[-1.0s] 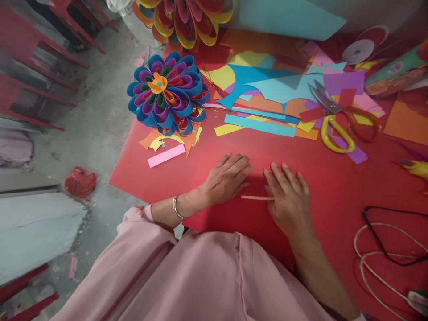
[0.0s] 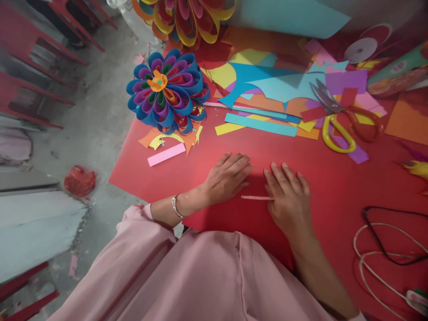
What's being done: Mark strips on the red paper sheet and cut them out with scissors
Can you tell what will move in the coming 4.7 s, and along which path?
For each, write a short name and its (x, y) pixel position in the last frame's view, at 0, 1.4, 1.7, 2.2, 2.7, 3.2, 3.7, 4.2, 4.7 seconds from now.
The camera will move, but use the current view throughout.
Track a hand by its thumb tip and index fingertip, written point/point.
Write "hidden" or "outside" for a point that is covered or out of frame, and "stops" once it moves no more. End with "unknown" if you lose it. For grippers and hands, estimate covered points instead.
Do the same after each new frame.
pink pencil: (259, 198) (259, 198) (259, 198) (259, 198) outside (413, 214) (390, 206) (409, 216) (404, 214)
left hand: (248, 182)/(254, 168) (245, 180)/(257, 167) (267, 174)/(275, 172) (281, 179)/(294, 179) (273, 181)/(291, 182) stops
right hand: (269, 187)/(265, 169) (267, 183)/(261, 169) (268, 183)/(259, 169) (269, 185)/(260, 174) outside/(375, 196) (375, 176)/(363, 179) (358, 174)/(357, 172) (366, 179)/(356, 186) (362, 177)/(351, 183)

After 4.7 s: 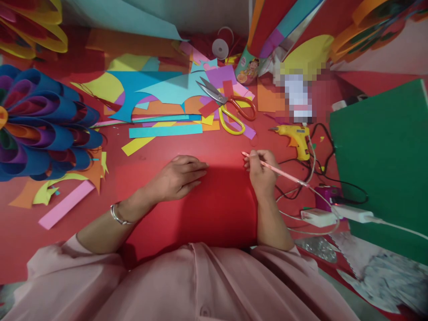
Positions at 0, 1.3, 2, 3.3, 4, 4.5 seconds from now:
pink pencil: (274, 169) (264, 171) (271, 179) (256, 176) (242, 172) (241, 173)
right hand: (252, 150)/(251, 156) (241, 153)/(240, 160) (250, 154)/(247, 158) (232, 155)/(232, 161) (220, 155)/(223, 162) (221, 155)/(223, 162)

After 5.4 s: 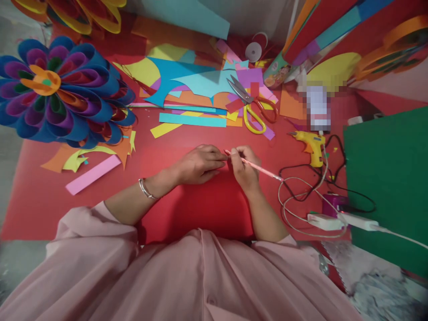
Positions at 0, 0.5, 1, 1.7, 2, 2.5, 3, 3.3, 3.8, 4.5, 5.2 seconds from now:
pink pencil: (253, 165) (253, 166) (252, 166) (258, 159) (259, 160) (245, 162) (244, 161) (244, 161) (245, 161) (234, 161) (234, 161)
left hand: (220, 172)/(227, 169) (221, 170)/(225, 171) (220, 170)/(226, 171) (210, 174)/(214, 173) (201, 172)/(210, 167) stops
right hand: (233, 148)/(233, 156) (232, 149)/(232, 156) (232, 149)/(232, 156) (238, 144)/(237, 150) (238, 145)/(239, 151) (223, 145)/(223, 153) (223, 146)/(222, 155) (224, 146)/(222, 155) (224, 146)/(223, 155) (212, 147)/(213, 155) (211, 147)/(213, 155)

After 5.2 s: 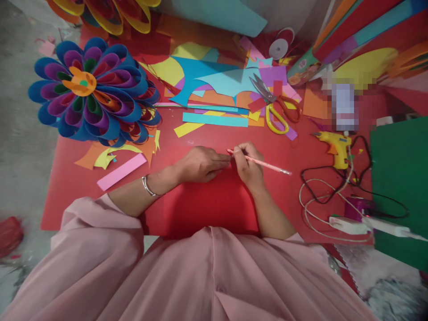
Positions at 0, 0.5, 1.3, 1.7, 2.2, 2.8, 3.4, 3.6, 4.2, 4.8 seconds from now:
pink pencil: (258, 161) (259, 151) (252, 156) (252, 157) (251, 157) (250, 157) (243, 155) (242, 155) (241, 156) (234, 152)
left hand: (222, 169)/(232, 169) (223, 168)/(231, 167) (205, 171)/(211, 165) stops
right hand: (235, 147)/(235, 155) (235, 140)/(236, 147) (227, 143)/(226, 153) (227, 144)/(226, 154) (226, 144)/(226, 154) (226, 144)/(225, 154) (217, 143)/(218, 152) (216, 143)/(217, 152) (215, 144)/(217, 154) (208, 143)/(210, 151)

